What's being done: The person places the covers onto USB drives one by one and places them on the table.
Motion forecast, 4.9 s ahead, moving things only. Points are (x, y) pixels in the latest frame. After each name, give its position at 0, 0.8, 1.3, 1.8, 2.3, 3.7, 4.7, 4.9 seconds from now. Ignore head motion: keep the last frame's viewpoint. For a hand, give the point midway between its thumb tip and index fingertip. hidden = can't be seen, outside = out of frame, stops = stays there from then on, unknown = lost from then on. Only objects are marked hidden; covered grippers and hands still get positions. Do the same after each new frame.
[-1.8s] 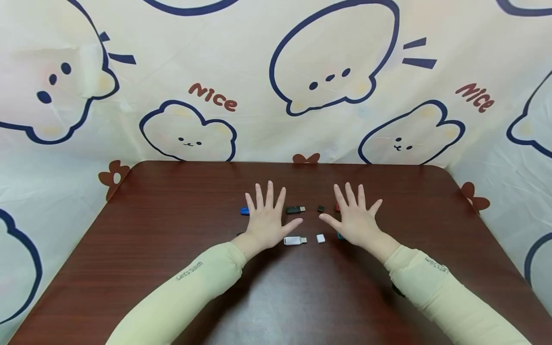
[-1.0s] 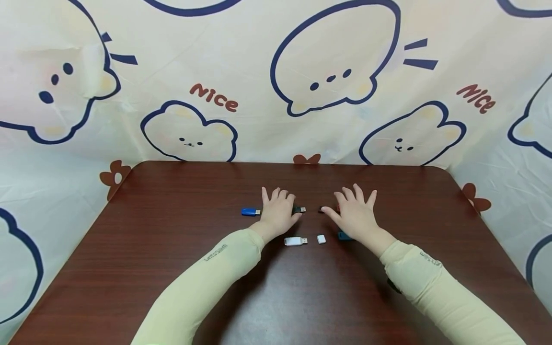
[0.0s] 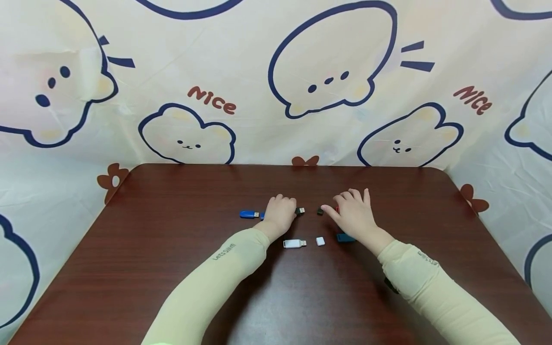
dark green-black rectangular USB drive: (298, 211) (291, 206) (290, 208) (289, 205) (288, 205) (296, 205) stops
dark green-black square USB cap: (319, 212) (320, 210) (320, 210) (320, 204) (316, 203) (308, 204) stops
right hand: (323, 203) (314, 210) (315, 212) (315, 206) (311, 203) (304, 203) stops

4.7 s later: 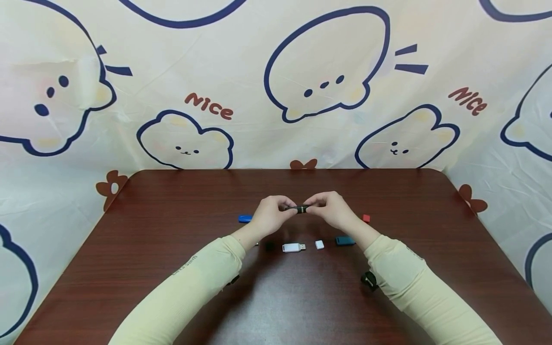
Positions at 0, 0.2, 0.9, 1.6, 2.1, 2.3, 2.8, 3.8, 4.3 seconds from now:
right hand: (300, 208) (300, 207) (300, 209) (299, 210) (302, 209) (301, 209) (299, 212) (322, 204) (326, 206)

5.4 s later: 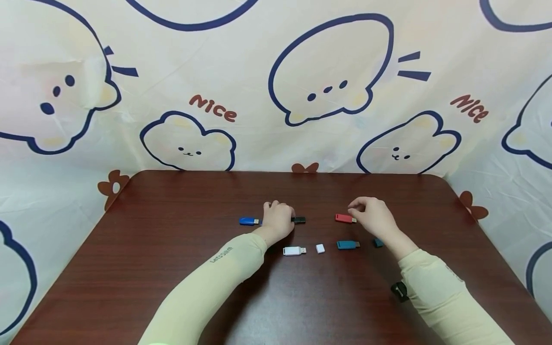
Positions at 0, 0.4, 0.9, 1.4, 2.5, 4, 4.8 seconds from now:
red USB drive: (345, 218) (345, 218) (345, 218) (345, 218) (345, 218) (344, 217) (319, 213)
red USB cap: (367, 222) (367, 222) (366, 223) (370, 220) (381, 213) (382, 215) (355, 216)
left hand: (288, 221) (289, 220) (290, 220) (290, 220) (337, 215) (335, 220) (311, 217)
right hand: (344, 210) (360, 219) (360, 224) (364, 224) (374, 218) (373, 219) (347, 219)

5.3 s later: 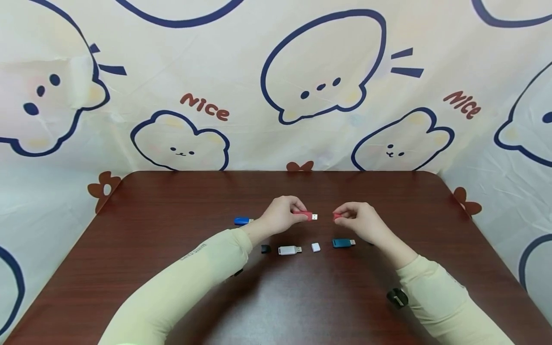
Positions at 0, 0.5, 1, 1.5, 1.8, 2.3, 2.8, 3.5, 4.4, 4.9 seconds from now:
red USB cap: (337, 217) (331, 216) (326, 217) stops
right hand: (329, 218) (325, 216) (320, 216) (320, 217) (319, 217) (318, 217) (316, 218) stops

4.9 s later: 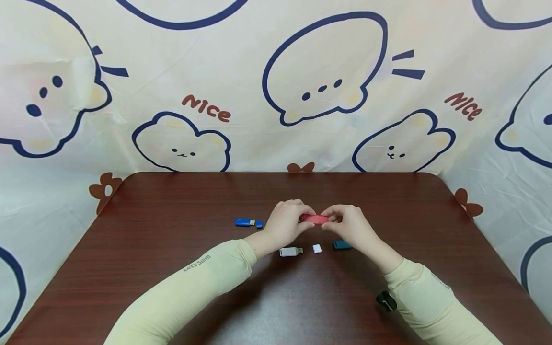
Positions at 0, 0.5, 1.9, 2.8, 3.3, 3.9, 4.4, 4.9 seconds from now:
red USB drive: (312, 218) (312, 220) (315, 220) (327, 216) (342, 216) (344, 218) stops
red USB cap: (325, 219) (325, 221) (328, 220) (337, 216) (351, 217) hidden hidden hidden
left hand: (310, 221) (310, 221) (306, 223) (292, 218) (284, 215) (284, 217) (279, 215) (247, 214)
right hand: (316, 222) (316, 223) (315, 223) (325, 218) (340, 218) (343, 220) (344, 220) (344, 215)

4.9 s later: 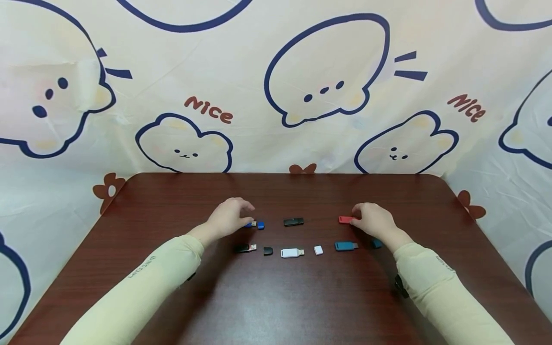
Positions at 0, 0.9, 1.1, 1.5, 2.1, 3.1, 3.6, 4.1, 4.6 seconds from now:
blue USB drive: (250, 224) (249, 222) (249, 220) (243, 214) (237, 207) (233, 211) (237, 212) (251, 213) (259, 213)
blue USB cap: (260, 225) (260, 225) (260, 225) (260, 225) (260, 225) (264, 219) (266, 216) (285, 212) (289, 211)
left hand: (249, 215) (242, 224) (242, 222) (238, 216) (230, 210) (227, 213) (234, 214) (245, 215) (252, 214)
right hand: (346, 217) (348, 214) (347, 214) (328, 212) (268, 215) (256, 230) (257, 221) (277, 214) (283, 209)

